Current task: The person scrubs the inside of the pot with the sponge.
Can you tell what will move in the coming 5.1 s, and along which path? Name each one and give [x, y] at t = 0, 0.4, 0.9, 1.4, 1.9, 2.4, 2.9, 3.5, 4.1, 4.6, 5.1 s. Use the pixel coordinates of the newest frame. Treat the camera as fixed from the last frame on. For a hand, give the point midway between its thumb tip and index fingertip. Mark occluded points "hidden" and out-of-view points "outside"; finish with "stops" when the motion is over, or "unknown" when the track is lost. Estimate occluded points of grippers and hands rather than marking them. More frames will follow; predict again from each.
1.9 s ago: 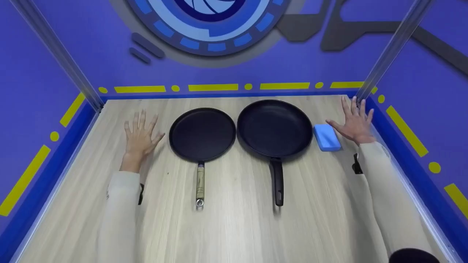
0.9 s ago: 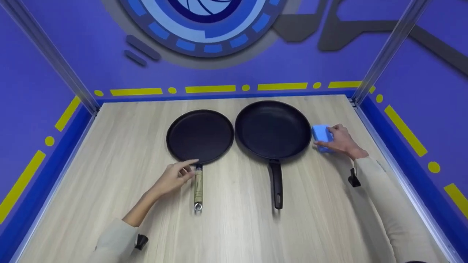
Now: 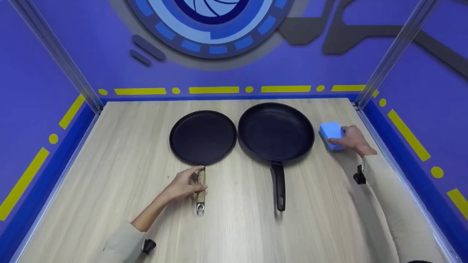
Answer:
blue sponge: [332, 135] [332, 120] [303, 111] [257, 117] [218, 137] [210, 146] [208, 148] [195, 151] [185, 145] [183, 133] [189, 124]
right hand: [337, 137] [337, 123] [307, 113] [262, 119] [224, 137] [217, 147] [215, 150] [203, 154] [193, 148] [191, 137] [197, 128]

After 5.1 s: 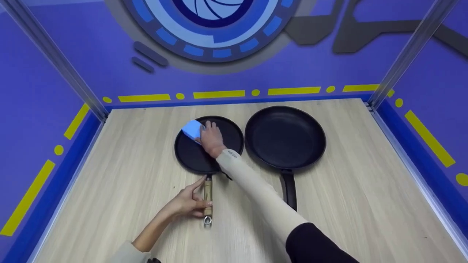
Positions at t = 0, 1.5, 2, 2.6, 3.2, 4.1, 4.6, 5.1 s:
blue sponge: [194, 131] [222, 148] [217, 151] [205, 160] [200, 158] [193, 133] [192, 152] [196, 159]
right hand: [202, 135] [229, 156] [224, 155] [210, 163] [204, 162] [196, 137] [197, 156] [201, 166]

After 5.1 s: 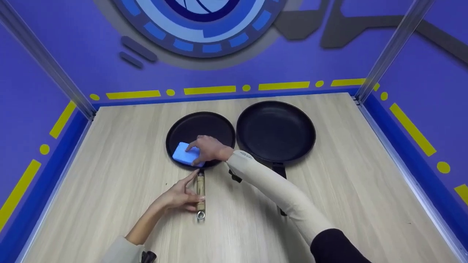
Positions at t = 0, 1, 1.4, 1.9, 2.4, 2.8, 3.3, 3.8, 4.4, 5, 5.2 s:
blue sponge: [188, 155] [185, 136] [190, 154] [189, 144] [193, 125] [198, 147] [198, 155] [202, 125] [206, 135] [205, 150] [206, 146]
right hand: [193, 161] [191, 141] [196, 160] [195, 148] [199, 131] [203, 152] [205, 160] [207, 132] [212, 140] [210, 156] [211, 152]

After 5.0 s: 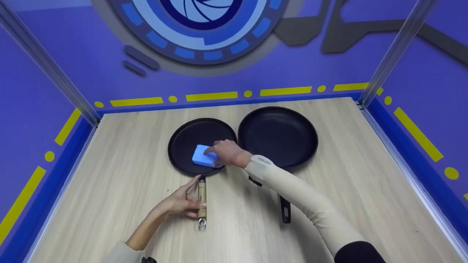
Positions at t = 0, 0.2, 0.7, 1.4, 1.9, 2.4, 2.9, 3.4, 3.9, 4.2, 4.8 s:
blue sponge: [206, 156] [207, 152] [213, 130] [213, 149] [208, 155] [195, 162] [192, 162] [181, 155] [182, 136] [183, 134] [209, 127]
right hand: [211, 162] [212, 158] [218, 136] [217, 156] [212, 163] [200, 170] [196, 169] [183, 162] [185, 147] [189, 141] [215, 134]

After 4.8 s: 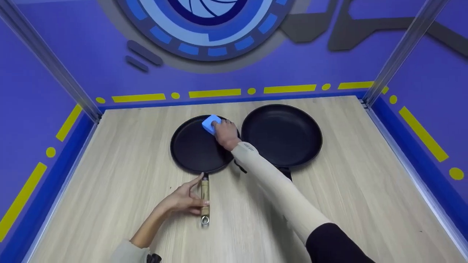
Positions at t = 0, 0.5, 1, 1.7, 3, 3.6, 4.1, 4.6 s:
blue sponge: [213, 125] [217, 138] [202, 156] [184, 140] [217, 142] [186, 154] [186, 134] [206, 125]
right hand: [219, 131] [223, 144] [208, 163] [188, 148] [223, 149] [191, 161] [191, 140] [210, 131]

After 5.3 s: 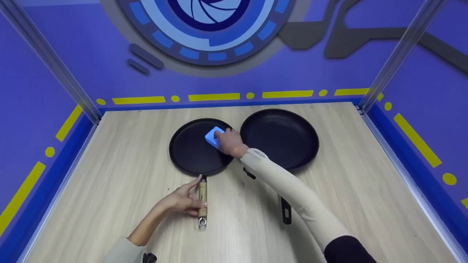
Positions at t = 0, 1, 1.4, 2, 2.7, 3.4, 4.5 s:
blue sponge: [216, 138] [188, 147] [189, 136] [189, 157] [190, 132] [193, 160] [197, 142]
right hand: [221, 145] [194, 154] [193, 143] [195, 164] [195, 139] [199, 168] [202, 148]

